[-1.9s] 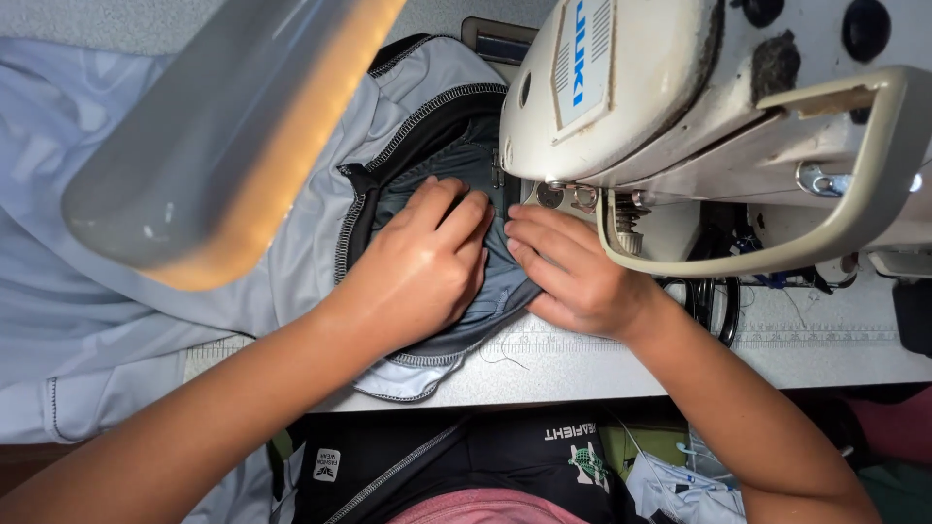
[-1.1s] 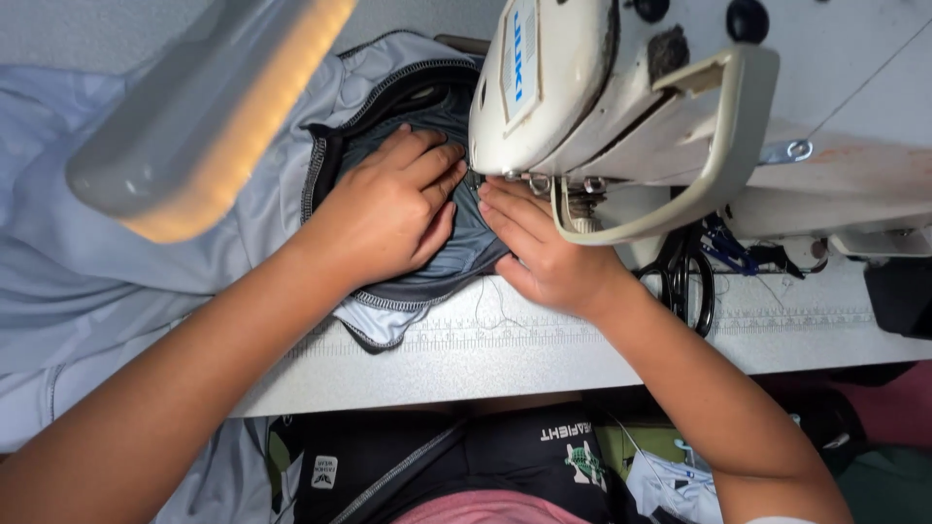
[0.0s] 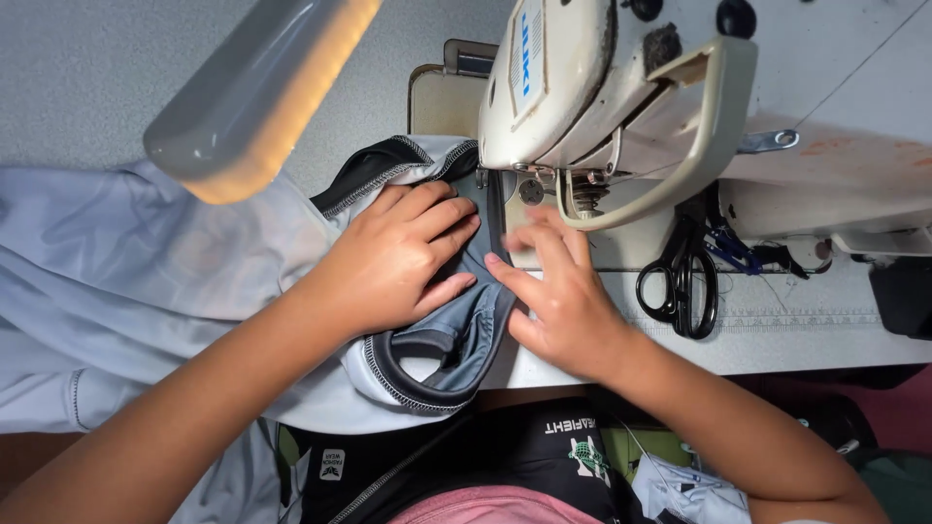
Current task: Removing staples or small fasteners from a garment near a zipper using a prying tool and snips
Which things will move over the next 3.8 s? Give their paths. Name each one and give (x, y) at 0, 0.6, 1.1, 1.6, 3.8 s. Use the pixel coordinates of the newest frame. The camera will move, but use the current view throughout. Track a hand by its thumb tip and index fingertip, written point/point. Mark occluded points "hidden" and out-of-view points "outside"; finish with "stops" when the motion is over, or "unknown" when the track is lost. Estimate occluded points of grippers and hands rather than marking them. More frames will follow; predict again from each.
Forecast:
light grey jersey with dark trim: (269, 269) (310, 248) (298, 226) (288, 224) (184, 329)
left hand: (471, 276)/(465, 230) (461, 236)/(461, 185) (466, 226)/(466, 188) (462, 213)/(460, 186) (462, 349)/(428, 258)
right hand: (503, 288)/(490, 261) (498, 285)/(480, 255) (504, 266)/(479, 251) (494, 256)/(481, 229) (854, 258)/(887, 236)

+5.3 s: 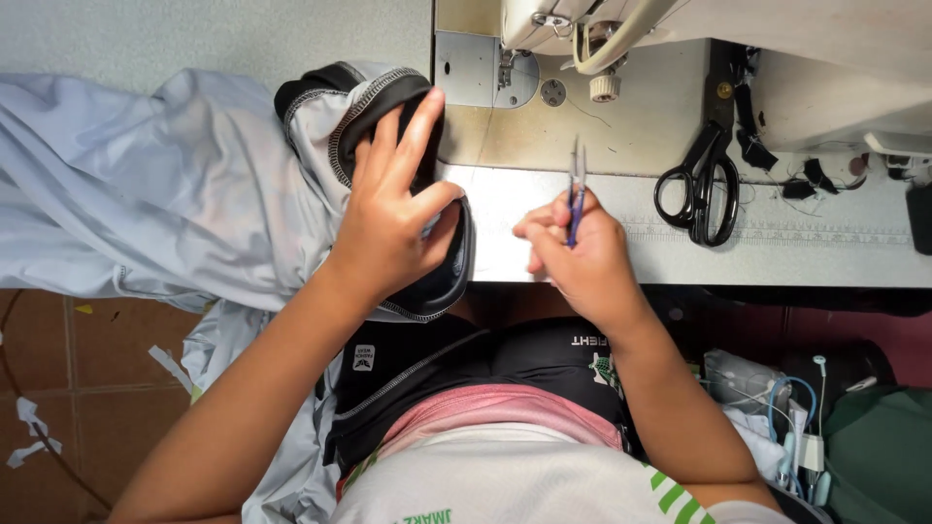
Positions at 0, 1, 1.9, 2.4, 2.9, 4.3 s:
light grey jersey with dark trim: (233, 189) (221, 189) (101, 227) hidden hidden hidden
blue thread snips: (577, 196) (590, 165) (640, 158) (637, 165) stops
black fabric band with white stitching: (411, 373) (411, 373) (411, 373) (411, 373) (445, 311) hidden
left hand: (453, 191)/(439, 197) (430, 212)/(459, 238) (145, 261)/(156, 252) unknown
right hand: (531, 229)/(554, 225) (540, 170)/(569, 186) (645, 165)/(655, 143) (541, 341)/(521, 346) (483, 362)/(481, 345) (612, 397)/(595, 384)

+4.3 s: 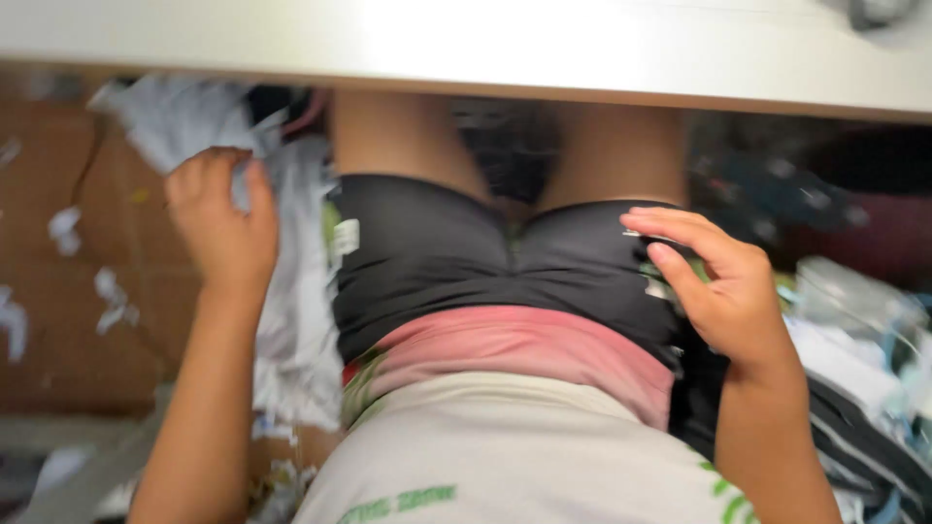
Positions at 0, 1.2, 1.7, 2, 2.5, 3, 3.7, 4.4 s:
blue thread snips: outside outside outside outside outside outside (699, 51) outside
white printed jersey with black trim: (291, 277) (228, 85) outside outside outside outside outside outside
left hand: (252, 166)/(250, 160) (96, 177)/(108, 119) outside outside outside outside outside outside

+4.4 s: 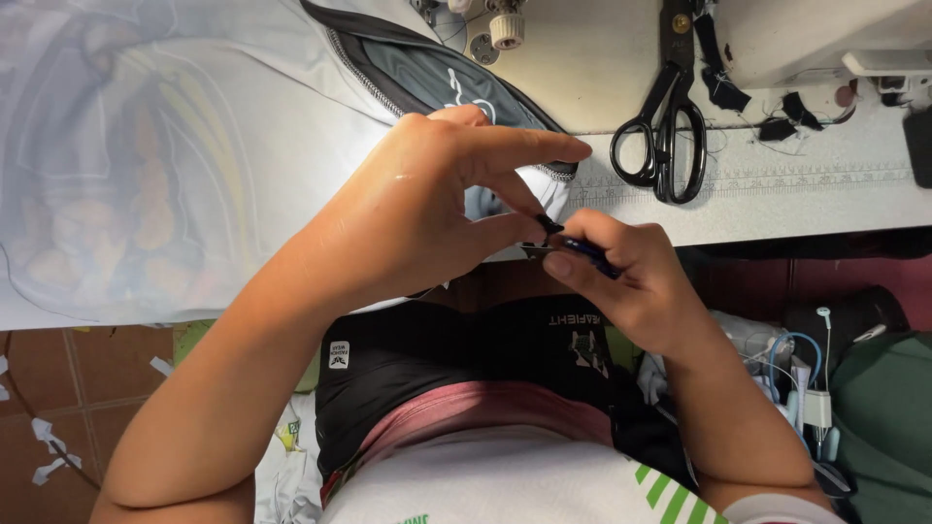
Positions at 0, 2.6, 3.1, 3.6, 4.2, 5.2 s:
blue thread snips: (580, 253) (692, 113) stops
white printed jersey with black trim: (248, 167) (133, 356) (366, 392) (283, 456) (302, 318) (300, 320)
right hand: (551, 256)/(573, 273) (629, 298)/(664, 305) outside (664, 476)/(642, 449) (500, 278)/(496, 265) (470, 235)/(468, 228)

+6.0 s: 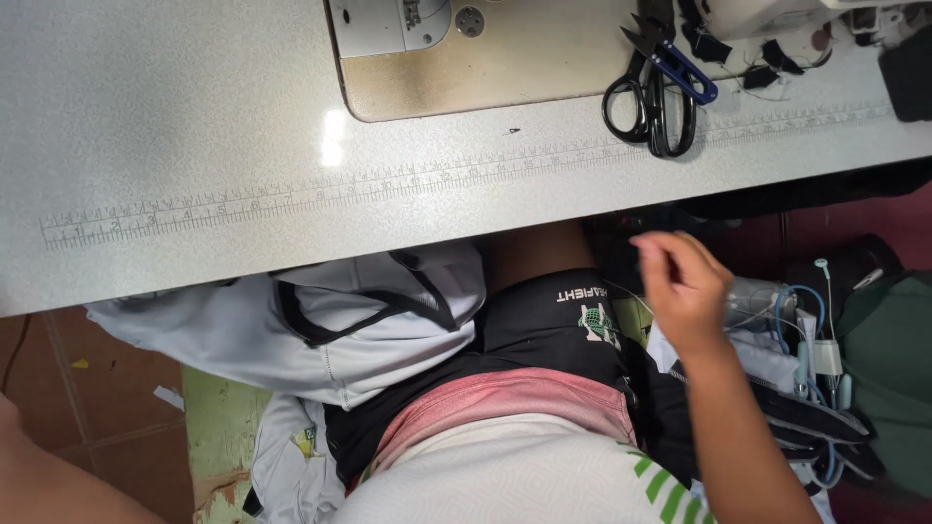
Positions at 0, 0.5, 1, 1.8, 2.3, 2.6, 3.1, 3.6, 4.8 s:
blue thread snips: (677, 67) (677, 67) (677, 67) (677, 67) (677, 67) (677, 67) (677, 67) (677, 67) (552, 281)
black fabric loop with white stitching: hidden (789, 433) (789, 433) (717, 361) (598, 364) (580, 381) (487, 471) (516, 365) (464, 353)
right hand: (640, 248)/(634, 246) (696, 396)/(710, 378) (633, 364)/(659, 338) (738, 390)/(743, 384) outside/(865, 304) (830, 304)/(785, 304) (524, 352)/(515, 299) (528, 359)/(528, 352) (511, 314)/(529, 305)

